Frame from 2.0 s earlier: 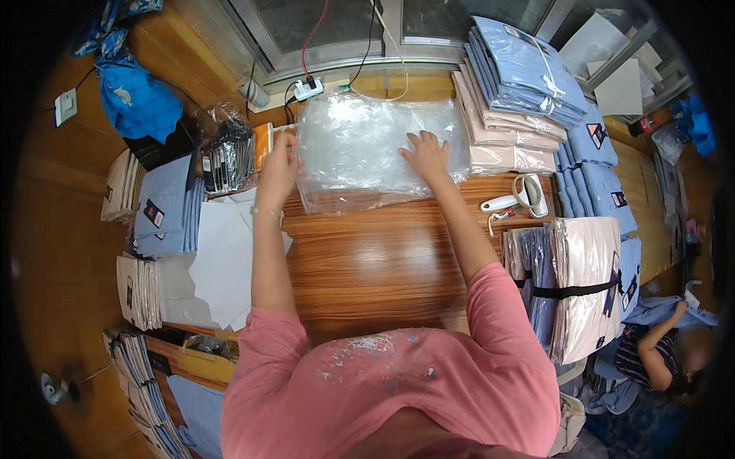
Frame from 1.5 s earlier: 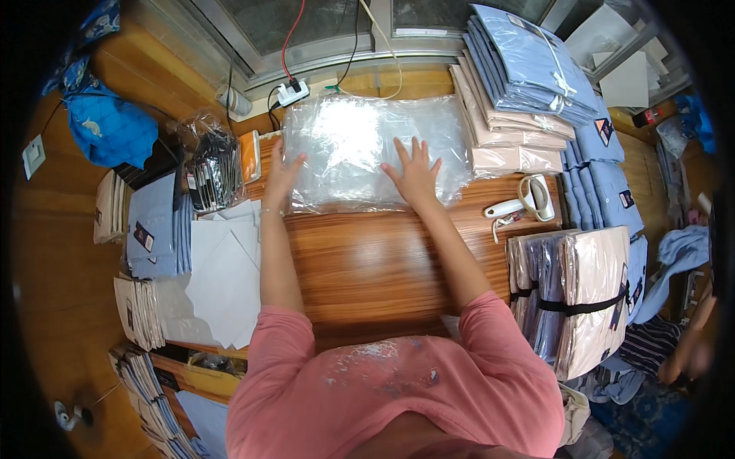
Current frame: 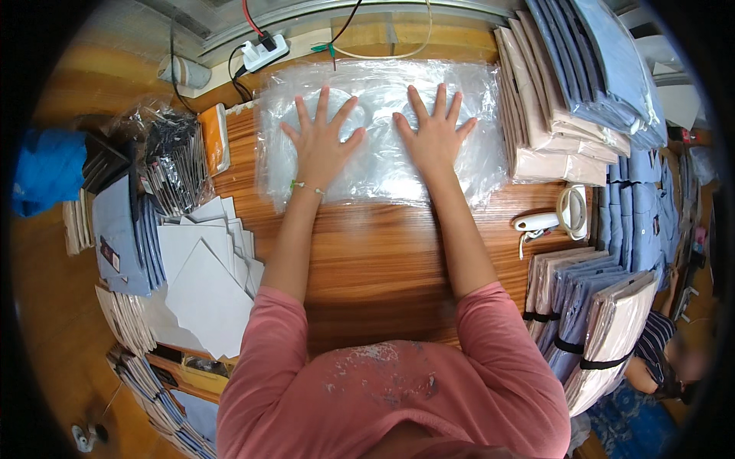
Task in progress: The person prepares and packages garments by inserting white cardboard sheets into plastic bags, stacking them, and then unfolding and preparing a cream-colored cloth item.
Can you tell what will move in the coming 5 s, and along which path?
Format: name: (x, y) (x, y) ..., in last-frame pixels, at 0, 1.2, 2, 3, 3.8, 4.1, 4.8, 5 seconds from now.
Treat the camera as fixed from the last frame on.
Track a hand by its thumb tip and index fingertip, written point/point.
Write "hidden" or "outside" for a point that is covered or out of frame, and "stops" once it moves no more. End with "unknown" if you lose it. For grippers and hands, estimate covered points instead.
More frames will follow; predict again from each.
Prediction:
stack of clear plastic bags: (379, 132) (385, 135) (384, 123) (376, 128) (415, 131) (412, 135) (373, 134) (370, 130)
left hand: (362, 132)/(355, 100) (314, 287)/(300, 274) (335, 186)/(331, 144) (293, 145)/(283, 127) (351, 155)/(336, 106) (366, 160)/(354, 107) (391, 162)/(388, 128) (383, 160)/(380, 131)
right hand: (397, 116)/(413, 88) (424, 275)/(433, 250) (416, 194)/(430, 160) (362, 133)/(372, 103) (373, 79)/(348, 89) (407, 90)/(413, 80) (445, 128)/(489, 107) (452, 127)/(473, 116)

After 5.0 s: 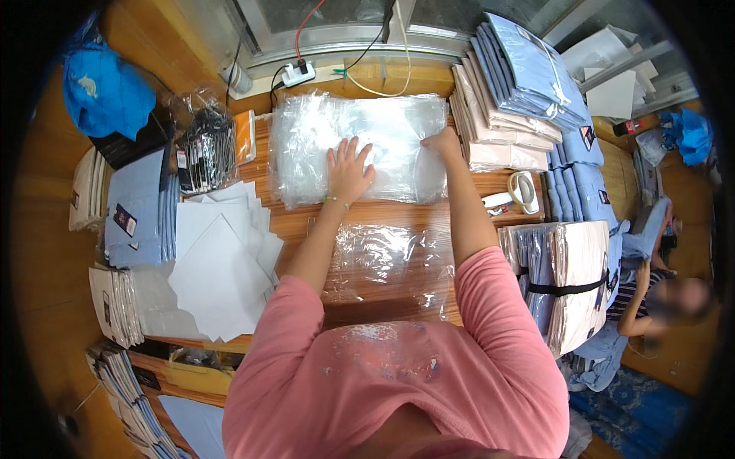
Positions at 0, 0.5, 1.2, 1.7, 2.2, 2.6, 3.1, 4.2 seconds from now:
stack of clear plastic bags: (361, 147) (363, 152) (369, 154) (347, 155) (352, 161) (386, 139) (477, 229) (525, 312)
single clear plastic bag: (388, 266) (388, 266) (388, 266) (388, 266) (388, 266) (388, 266) (388, 266) (424, 255)
left hand: (372, 166)/(369, 145) (377, 185)/(368, 155) (379, 189)/(378, 168) (350, 196)/(355, 177) (319, 129)/(325, 142) (409, 173)/(387, 144) (376, 247)/(373, 216) (378, 224)/(377, 220)
right hand: (422, 145)/(438, 137) (427, 151)/(427, 144) (433, 155)/(425, 153) (386, 143)/(381, 135) (324, 129)/(350, 129) (359, 135)/(360, 137) (503, 238)/(498, 218) (552, 331)/(539, 309)

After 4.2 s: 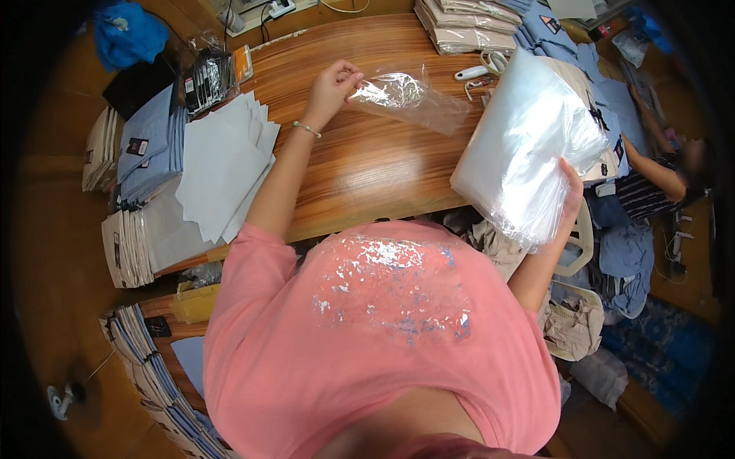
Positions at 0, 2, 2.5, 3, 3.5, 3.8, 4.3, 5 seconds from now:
stack of clear plastic bags: (526, 147) (456, 184) (425, 158) (412, 164) (401, 163) (394, 161) (393, 156) (401, 162)
single clear plastic bag: (408, 100) (338, 108) (346, 83) (342, 82) (352, 77) (347, 78) (380, 108) (377, 121)
left hand: (360, 75)/(359, 76) (383, 138)/(389, 131) (387, 119)/(405, 101) (404, 115)/(428, 97) (404, 114)/(419, 98) (408, 136)/(424, 116) (363, 126)/(357, 118) (376, 163)/(363, 147)
right hand: (561, 161)/(541, 149) (477, 181)/(476, 178) (445, 154)/(441, 142) (425, 148)/(415, 127) (419, 140)/(404, 109) (410, 139)/(406, 114) (419, 147)/(421, 122) (427, 166)/(436, 144)

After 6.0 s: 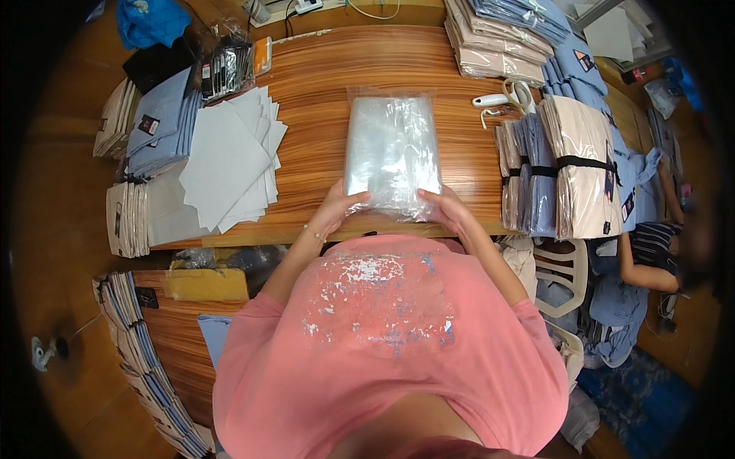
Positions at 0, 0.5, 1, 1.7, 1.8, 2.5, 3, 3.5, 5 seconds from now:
stack of clear plastic bags: (392, 155) (389, 136) (387, 148) (390, 151) (385, 151) (380, 121) (365, 73) stops
single clear plastic bag: (392, 149) (388, 136) (386, 143) (389, 144) (385, 144) (380, 116) (367, 79) (368, 80) (364, 75)
left hand: (369, 186)/(363, 167) (375, 121)/(366, 96) (389, 129)/(390, 108) (397, 103)/(393, 85) (402, 108)/(399, 88) (409, 175)/(421, 155) (357, 116)/(343, 96) (355, 41)/(350, 31) (252, 201)/(227, 211)
right hand: (418, 180)/(423, 168) (406, 114)/(410, 90) (391, 128)/(391, 105) (422, 112)/(422, 97) (437, 147)/(432, 145) (400, 168)/(394, 164) (406, 185)/(400, 177) (364, 42)/(362, 27) (249, 129)/(249, 97)

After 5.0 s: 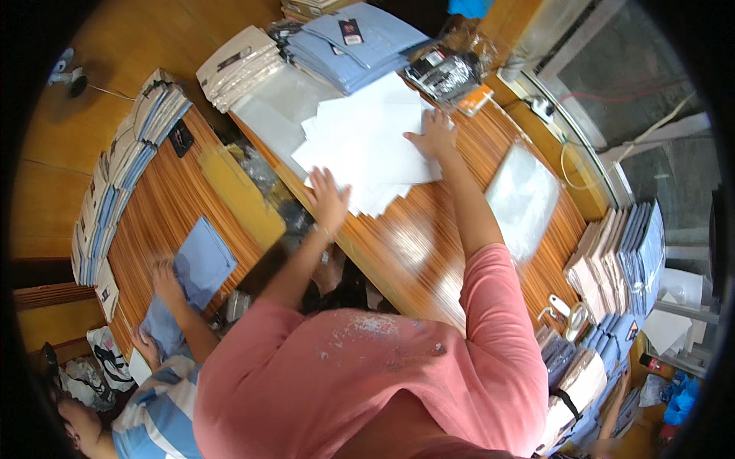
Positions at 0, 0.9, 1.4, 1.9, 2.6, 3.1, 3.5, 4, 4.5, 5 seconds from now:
stack of white cardboard sheets: (370, 143) (386, 211) (399, 227) (434, 238) (440, 291) (455, 278) (514, 263) (515, 264) (477, 295) (467, 310)
left hand: (348, 186)/(321, 169) (338, 201)/(333, 193) (349, 208)/(347, 198) (381, 215)/(380, 184) (414, 242)/(427, 216) (444, 239)/(450, 206) (455, 275)/(456, 227) (478, 255)/(482, 232) (440, 298)/(464, 236) (442, 294)/(467, 243)
right hand: (407, 135)/(432, 113) (433, 227)/(445, 221) (437, 253)/(442, 242) (461, 294)/(473, 273) (467, 334)/(478, 322) (474, 325)/(495, 314) (506, 336)/(514, 320) (491, 352)/(558, 331) (474, 341)/(509, 328) (477, 356)/(515, 339)

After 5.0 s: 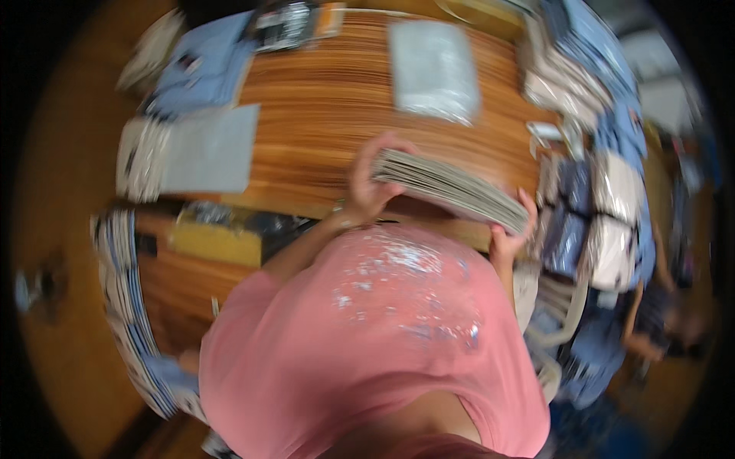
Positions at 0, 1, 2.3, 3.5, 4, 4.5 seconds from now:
stack of white cardboard sheets: (448, 190) (453, 189) (424, 168) (424, 168) (424, 168) (417, 161)
single clear plastic bag: hidden hidden (296, 108) (423, 125) (436, 129) (455, 167)
left hand: (400, 189)/(398, 130) (403, 184)/(396, 155) (317, 142)/(320, 127) (394, 158)/(401, 154) (408, 161)/(424, 151) (386, 162)/(360, 146)
right hand: (488, 228)/(518, 190) (461, 197)/(464, 185) (425, 102)/(415, 101) (458, 133)/(465, 120) (435, 122)/(452, 119) (463, 168)/(472, 156)

